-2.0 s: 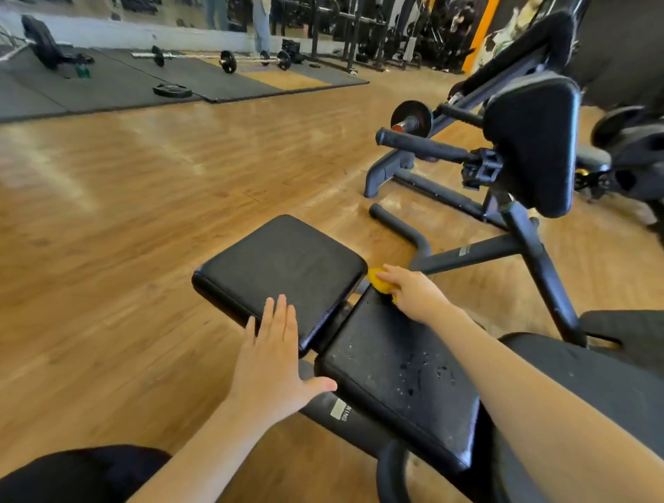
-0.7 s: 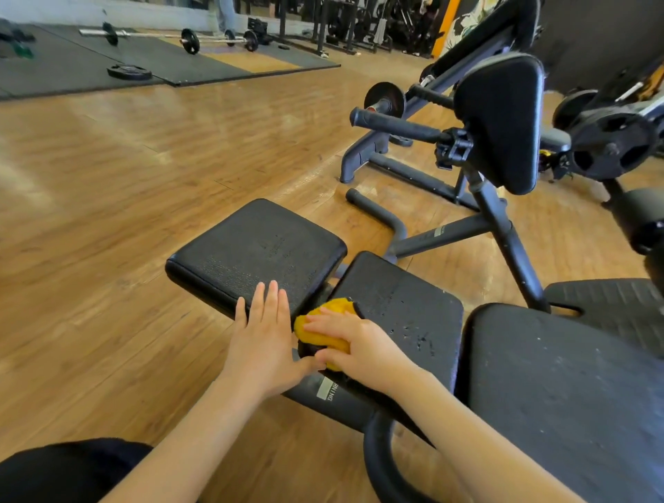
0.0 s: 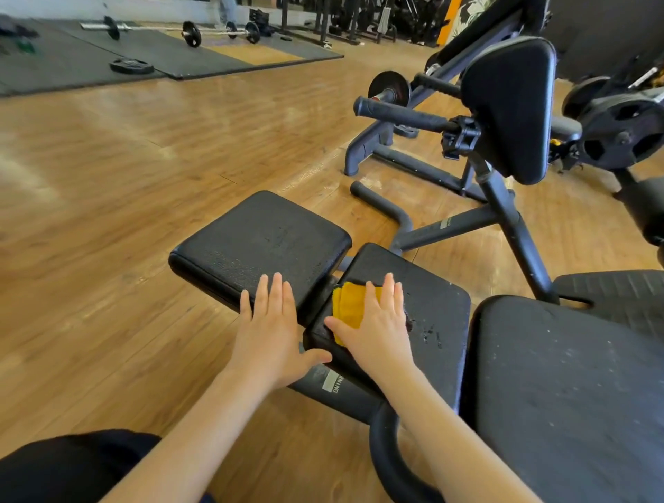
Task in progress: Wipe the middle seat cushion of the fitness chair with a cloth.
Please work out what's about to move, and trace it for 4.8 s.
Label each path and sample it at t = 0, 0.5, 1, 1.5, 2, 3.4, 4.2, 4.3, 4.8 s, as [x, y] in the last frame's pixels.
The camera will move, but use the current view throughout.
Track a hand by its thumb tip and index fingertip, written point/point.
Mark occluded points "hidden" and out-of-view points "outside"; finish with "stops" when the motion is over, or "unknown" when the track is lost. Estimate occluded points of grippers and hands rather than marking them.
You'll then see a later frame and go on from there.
yellow cleaning cloth: [354, 308] [371, 290] [368, 335] [410, 267] [393, 345] [419, 357] [432, 331] [427, 363] [394, 306]
left hand: [333, 345]/[288, 273] [333, 346]/[286, 274] [332, 348]/[287, 274] [348, 352]/[295, 276] [348, 353]/[297, 275] [348, 355]/[298, 277] [348, 355]/[299, 276] [348, 356]/[300, 276] [332, 358]/[302, 277]
right hand: [326, 312]/[365, 272] [375, 290]/[364, 271] [369, 344]/[355, 313] [413, 271]/[403, 257] [397, 352]/[380, 321] [420, 364]/[406, 338] [435, 341]/[427, 311] [425, 373]/[417, 337] [396, 313]/[392, 288]

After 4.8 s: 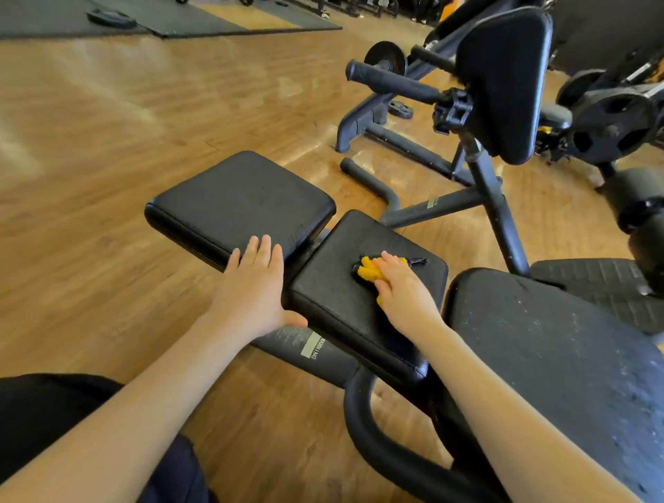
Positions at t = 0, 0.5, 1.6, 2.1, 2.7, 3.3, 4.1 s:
yellow cleaning cloth: [373, 270] [313, 315] [359, 333] [340, 321] [327, 296] [336, 302] [396, 333]
left hand: [309, 315]/[283, 235] [272, 309]/[266, 232] [303, 319]/[269, 235] [310, 312]/[268, 236] [294, 301]/[271, 234] [288, 312]/[271, 235] [341, 328]/[325, 252]
right hand: [375, 276]/[373, 253] [314, 340]/[303, 312] [348, 370]/[356, 314] [328, 369]/[335, 310] [307, 316]/[308, 266] [312, 317]/[322, 272] [398, 317]/[410, 286]

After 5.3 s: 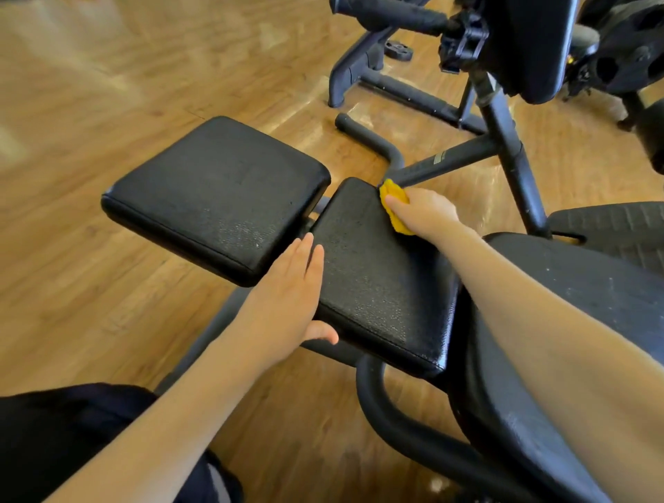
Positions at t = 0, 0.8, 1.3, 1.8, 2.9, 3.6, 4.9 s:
yellow cleaning cloth: [395, 205] [366, 191] [438, 220] [441, 240] [377, 291] [411, 326] [509, 276]
left hand: [347, 325]/[323, 230] [345, 326]/[324, 233] [343, 325]/[324, 235] [344, 327]/[325, 236] [339, 312]/[316, 234] [347, 321]/[325, 252] [451, 372]/[418, 277]
right hand: [385, 190]/[400, 208] [353, 181]/[367, 181] [426, 216]/[432, 233] [437, 239]/[444, 221] [367, 311]/[352, 266] [404, 338]/[390, 303] [511, 283]/[493, 257]

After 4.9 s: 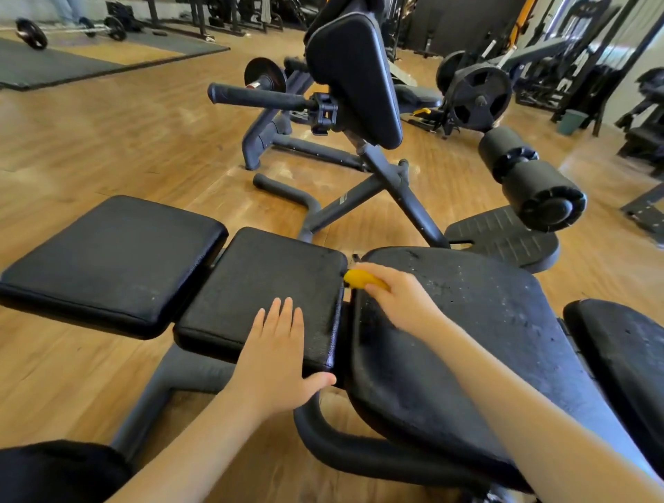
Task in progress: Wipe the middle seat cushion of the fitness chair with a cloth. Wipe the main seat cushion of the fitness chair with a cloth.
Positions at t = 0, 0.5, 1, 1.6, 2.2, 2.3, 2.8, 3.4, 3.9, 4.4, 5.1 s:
yellow cleaning cloth: [363, 278] [363, 274] [379, 380] [370, 319] [376, 252] [378, 255] [391, 366] [398, 354] [393, 256] [398, 268] [427, 399]
left hand: [335, 365]/[299, 295] [336, 361]/[301, 295] [334, 363]/[302, 297] [330, 356]/[306, 299] [330, 356]/[306, 296] [330, 356]/[306, 296] [331, 357]/[308, 300] [360, 394]/[329, 313] [364, 391]/[314, 341] [363, 390]/[313, 334] [366, 392]/[331, 310]
right hand: [364, 283]/[350, 267] [355, 279]/[350, 267] [362, 397]/[343, 369] [363, 328]/[353, 307] [368, 251]/[365, 248] [367, 258]/[366, 249] [376, 375]/[362, 343] [393, 366]/[379, 338] [391, 262]/[383, 252] [391, 275]/[392, 256] [413, 413]/[394, 377]

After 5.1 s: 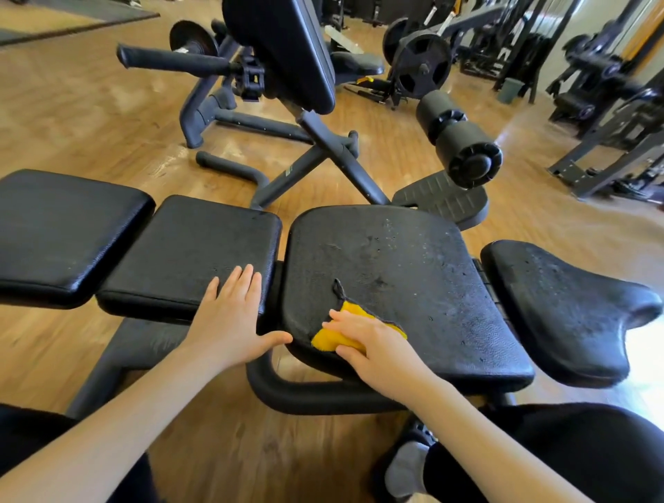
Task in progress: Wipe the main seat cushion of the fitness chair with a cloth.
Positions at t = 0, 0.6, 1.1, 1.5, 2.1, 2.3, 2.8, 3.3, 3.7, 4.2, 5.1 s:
yellow cleaning cloth: [345, 328] [335, 239] [338, 208] [349, 261] [385, 336] [376, 307] [367, 212] [371, 233] [393, 315] [400, 305] [387, 228]
left hand: [293, 330]/[259, 264] [294, 327]/[260, 260] [295, 333]/[257, 270] [293, 329]/[258, 262] [296, 330]/[268, 268] [300, 330]/[274, 268] [297, 330]/[267, 301] [299, 328]/[279, 269] [299, 329]/[280, 269] [301, 331]/[277, 277] [295, 324]/[264, 305]
right hand: [333, 341]/[317, 314] [333, 244]/[326, 232] [337, 213]/[333, 205] [348, 269]/[340, 251] [374, 348]/[355, 321] [374, 316]/[359, 296] [366, 217]/[364, 205] [366, 242]/[363, 226] [385, 326]/[374, 302] [397, 315]/[381, 297] [386, 234]/[384, 221]

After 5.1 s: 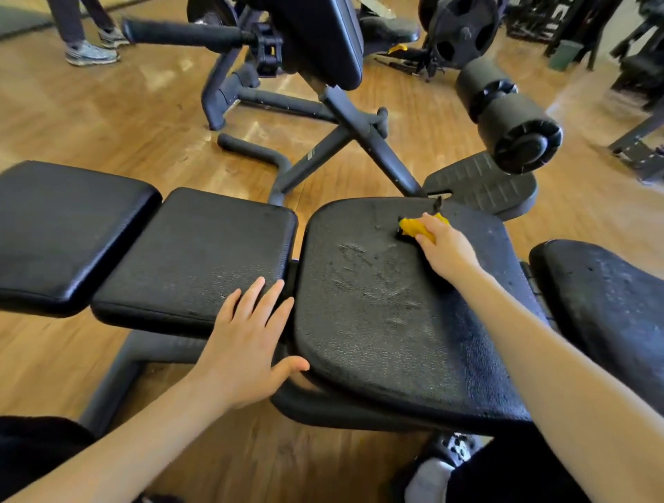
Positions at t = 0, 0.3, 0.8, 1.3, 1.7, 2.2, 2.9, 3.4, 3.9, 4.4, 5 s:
yellow cleaning cloth: [419, 226] [439, 303] [481, 386] [448, 250] [441, 207] [472, 282] [516, 350] [470, 215] [491, 246] [547, 357] [361, 356]
left hand: [307, 344]/[275, 314] [302, 360]/[281, 311] [306, 356]/[290, 299] [301, 359]/[279, 311] [309, 345]/[279, 311] [300, 358]/[277, 310] [295, 362]/[276, 313] [307, 345]/[273, 312] [309, 342]/[275, 311] [307, 355]/[294, 293] [307, 344]/[297, 285]
right hand: [418, 234]/[415, 218] [435, 312]/[425, 286] [469, 412]/[443, 368] [446, 263]/[433, 245] [439, 214]/[436, 196] [469, 291]/[457, 268] [505, 363]/[490, 337] [470, 223]/[469, 205] [488, 256]/[491, 234] [545, 369]/[539, 335] [338, 368]/[331, 327]

